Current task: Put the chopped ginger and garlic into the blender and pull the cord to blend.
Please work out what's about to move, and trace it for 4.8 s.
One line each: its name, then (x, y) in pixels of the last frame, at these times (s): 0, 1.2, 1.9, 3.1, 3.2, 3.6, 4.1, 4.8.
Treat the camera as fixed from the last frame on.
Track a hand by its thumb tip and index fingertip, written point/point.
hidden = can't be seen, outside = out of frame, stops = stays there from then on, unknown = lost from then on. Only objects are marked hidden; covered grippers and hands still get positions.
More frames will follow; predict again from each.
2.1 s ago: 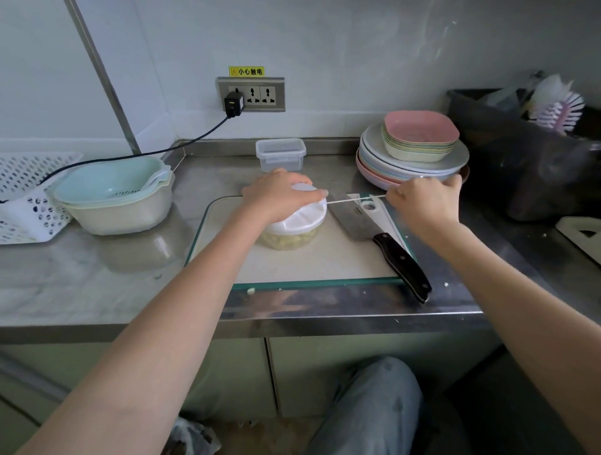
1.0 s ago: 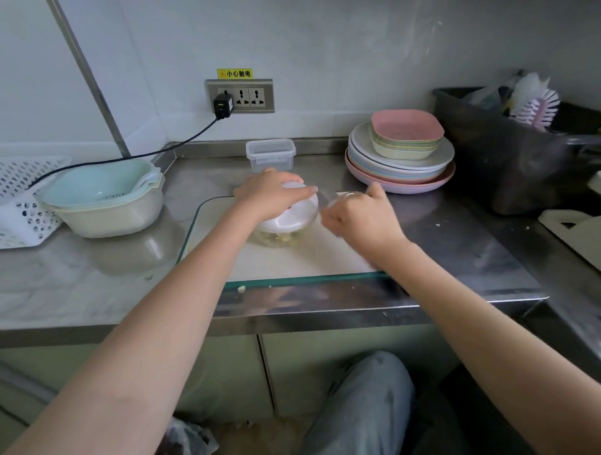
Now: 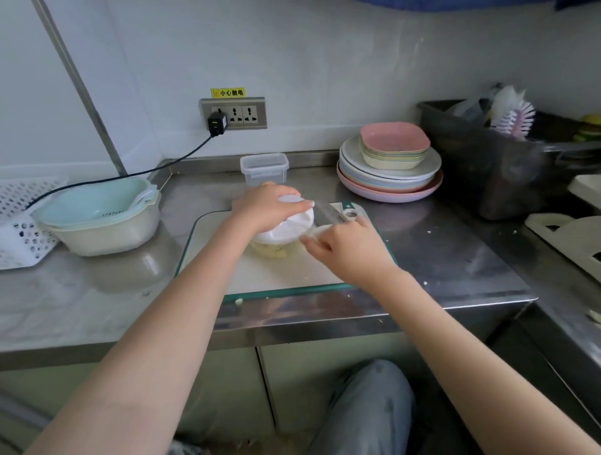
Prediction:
white-lidded pull-cord food chopper: (280, 228) (288, 228) (287, 228) (292, 230) (290, 230) (292, 230) (296, 230) (299, 231)
left hand: (317, 201)/(305, 199) (321, 204)/(310, 198) (324, 206)/(314, 200) (327, 205)/(314, 200) (327, 205)/(313, 200) (327, 205)/(314, 200) (329, 205)/(318, 201) (331, 205)/(320, 200)
right hand: (306, 235)/(339, 255) (363, 213)/(337, 253) (331, 218)/(299, 254) (374, 193)/(336, 230) (364, 197)/(324, 238) (363, 199)/(328, 240) (457, 204)/(434, 229) (374, 202)/(349, 245)

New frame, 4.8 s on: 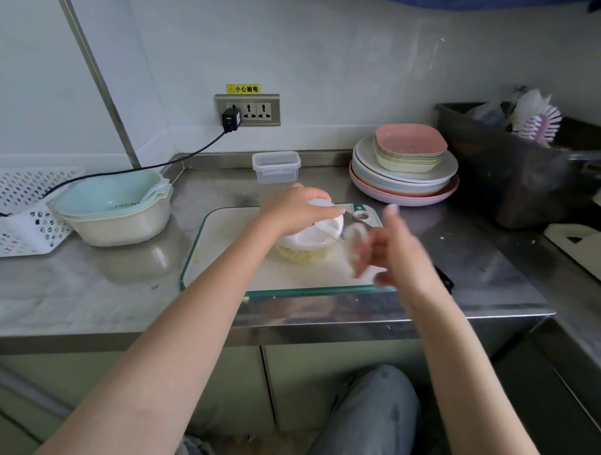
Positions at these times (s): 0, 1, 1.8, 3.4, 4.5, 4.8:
left hand: (343, 207)/(331, 201) (345, 208)/(335, 202) (345, 208)/(334, 204) (346, 209)/(335, 202) (355, 210)/(343, 203) (356, 211)/(343, 204)
right hand: (388, 205)/(360, 248) (428, 206)/(389, 233) (426, 200)/(377, 236) (382, 245)/(364, 256) (551, 240)/(523, 260) (520, 209)/(496, 249)

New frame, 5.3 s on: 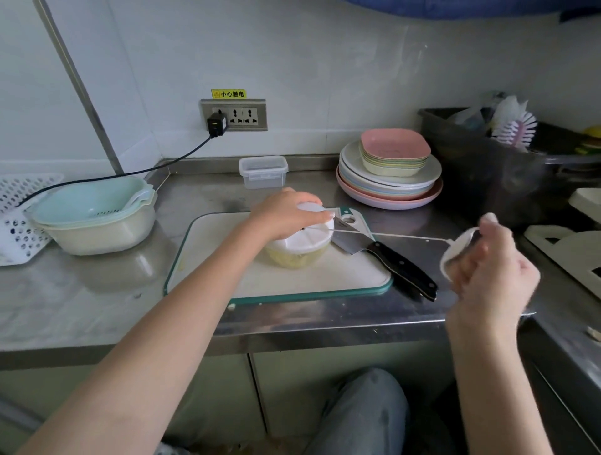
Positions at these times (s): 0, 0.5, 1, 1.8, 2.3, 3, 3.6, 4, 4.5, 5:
white-lidded pull-cord food chopper: (300, 237) (239, 226) (247, 224) (253, 228) (256, 228) (260, 230) stops
left hand: (334, 212)/(323, 206) (276, 199)/(264, 197) (277, 197)/(268, 198) (286, 200)/(277, 199) (290, 202)/(278, 201) (294, 204)/(283, 201) stops
right hand: (481, 211)/(481, 264) (283, 225)/(307, 254) (354, 231)/(365, 262) (329, 260)/(350, 288) (339, 270)/(362, 299) (334, 271)/(354, 302) (328, 264)/(345, 299) (347, 273)/(370, 306) (295, 274)/(318, 302) (286, 267)/(312, 301)

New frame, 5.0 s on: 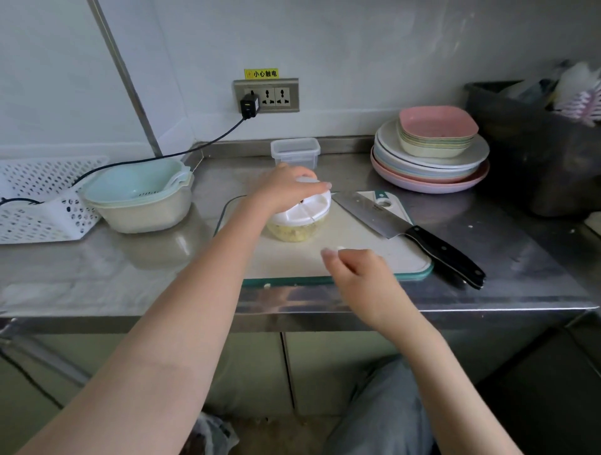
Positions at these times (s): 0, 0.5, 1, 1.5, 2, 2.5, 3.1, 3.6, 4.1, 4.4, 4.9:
right hand: (324, 248)/(351, 282) (361, 254)/(389, 290) (407, 249)/(432, 295) (483, 250)/(488, 298) (432, 236)/(440, 275) (384, 226)/(358, 268) (468, 236)/(428, 288) (535, 252)/(497, 282) (404, 225)/(365, 263) (509, 243)/(468, 282) (405, 212)/(394, 244)

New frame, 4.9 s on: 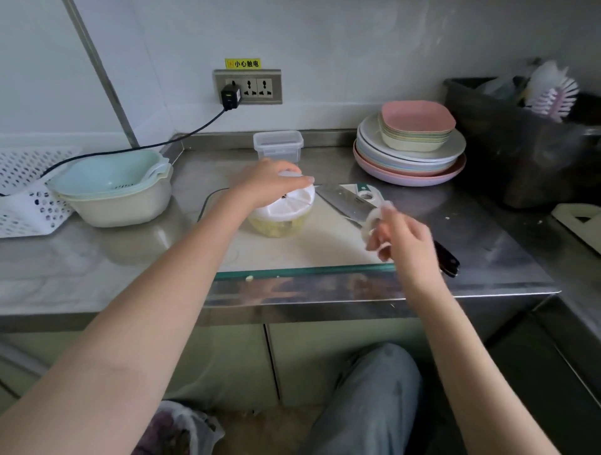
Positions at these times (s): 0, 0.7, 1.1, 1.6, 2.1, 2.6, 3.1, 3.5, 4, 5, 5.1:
white-lidded pull-cord food chopper: (281, 205) (289, 158) (303, 154) (291, 195) (287, 209) (288, 210) (287, 205) (304, 205) (286, 199) (301, 201) (293, 199)
left hand: (312, 176)/(302, 171) (268, 123)/(267, 126) (287, 109)/(287, 130) (274, 162)/(289, 159) (307, 171)/(299, 185) (325, 182)/(299, 171) (329, 179)/(311, 179) (336, 178)/(320, 176) (315, 184)/(308, 176) (330, 188)/(324, 173) (323, 185)/(317, 171)
right hand: (384, 203)/(374, 235) (352, 110)/(344, 130) (374, 106)/(368, 125) (335, 145)/(326, 173) (366, 190)/(358, 222) (372, 208)/(379, 238) (379, 209)/(411, 247) (375, 218)/(393, 258) (389, 221)/(403, 264) (305, 210)/(331, 237) (329, 213)/(357, 239)

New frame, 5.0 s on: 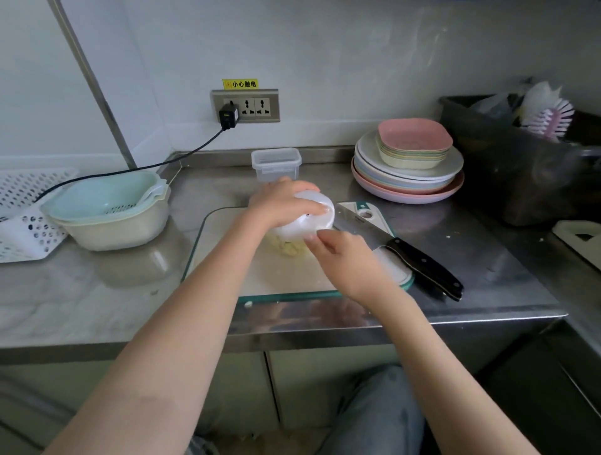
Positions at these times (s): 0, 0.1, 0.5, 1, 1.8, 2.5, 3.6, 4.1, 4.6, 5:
white-lidded pull-cord food chopper: (300, 223) (292, 222) (287, 221) (287, 222) (288, 222) stops
left hand: (329, 210)/(323, 193) (322, 207)/(315, 191) (316, 202)/(309, 190) (312, 203)/(306, 191) (319, 205)/(309, 192) (317, 205)/(308, 191) (315, 204)/(307, 190) (313, 203)/(307, 193) (319, 203)/(310, 193) (319, 203)/(310, 194)
right hand: (305, 234)/(332, 262) (329, 237)/(358, 264) (327, 238)/(352, 267) (367, 246)/(391, 275) (362, 242)/(383, 268) (344, 246)/(372, 274) (332, 231)/(349, 259) (374, 251)/(395, 280) (333, 233)/(357, 270) (340, 241)/(362, 277)

